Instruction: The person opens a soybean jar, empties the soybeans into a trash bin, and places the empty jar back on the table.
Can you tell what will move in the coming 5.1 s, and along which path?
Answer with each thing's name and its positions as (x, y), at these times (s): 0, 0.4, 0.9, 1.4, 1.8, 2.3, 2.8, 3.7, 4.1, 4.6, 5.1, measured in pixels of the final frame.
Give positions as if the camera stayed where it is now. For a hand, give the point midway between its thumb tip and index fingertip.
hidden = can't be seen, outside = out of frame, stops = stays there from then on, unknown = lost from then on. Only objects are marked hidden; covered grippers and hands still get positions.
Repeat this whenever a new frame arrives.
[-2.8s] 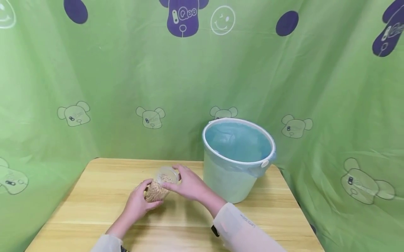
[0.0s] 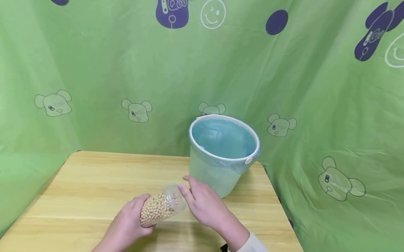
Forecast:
clear plastic jar: (161, 207) (161, 212) (158, 214) (160, 215) (159, 215) (159, 213) (160, 214) (145, 209) (143, 204) (140, 197) (140, 173)
clear round jar lid: (177, 197) (179, 203) (176, 204) (180, 206) (178, 205) (177, 204) (180, 206) (212, 224) (220, 232) stops
left hand: (162, 209) (163, 214) (162, 216) (162, 218) (161, 217) (161, 216) (163, 216) (150, 212) (146, 208) (143, 203) (144, 180)
right hand: (191, 180) (185, 193) (182, 204) (189, 191) (181, 201) (185, 189) (184, 203) (217, 218) (226, 230) (228, 214) (272, 162)

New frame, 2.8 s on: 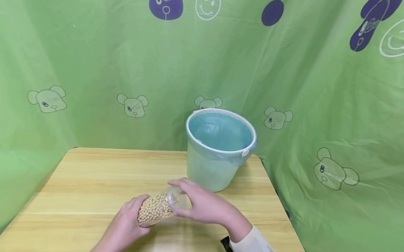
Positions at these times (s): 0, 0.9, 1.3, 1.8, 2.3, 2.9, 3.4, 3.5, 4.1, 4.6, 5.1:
clear plastic jar: (158, 208) (144, 203) (141, 199) (138, 192) (137, 168) (171, 139) (191, 127) (193, 126) (193, 121) stops
clear round jar lid: (177, 199) (210, 216) (218, 224) stops
left hand: (161, 210) (148, 206) (145, 203) (141, 197) (142, 174) (173, 146) (192, 132) (194, 130) (194, 126) stops
right hand: (181, 197) (215, 211) (224, 222) (226, 206) (269, 155) (256, 128) (248, 126) (249, 127) (248, 130) (250, 134) (249, 134)

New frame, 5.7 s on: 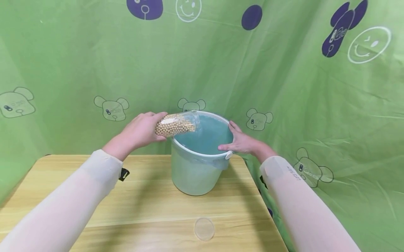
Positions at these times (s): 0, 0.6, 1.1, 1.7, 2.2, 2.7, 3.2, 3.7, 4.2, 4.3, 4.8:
clear plastic jar: (177, 124) (178, 125) (179, 126) (180, 126) (181, 127) (182, 127) stops

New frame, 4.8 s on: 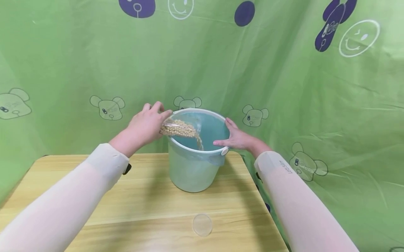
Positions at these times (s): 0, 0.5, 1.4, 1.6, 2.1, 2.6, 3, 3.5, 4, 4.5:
clear plastic jar: (180, 126) (179, 125) (180, 126) (180, 126) (179, 125) (176, 124) (176, 124) (176, 123) (182, 116) (184, 108)
left hand: (178, 123) (177, 121) (178, 123) (178, 123) (178, 121) (175, 120) (173, 116) (178, 110) (182, 107) (180, 101)

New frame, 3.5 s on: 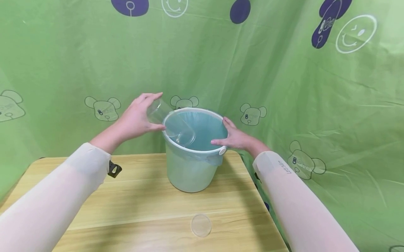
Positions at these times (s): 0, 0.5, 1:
clear plastic jar: (172, 123) (178, 116) (180, 108)
left hand: (174, 110) (177, 106) (175, 100)

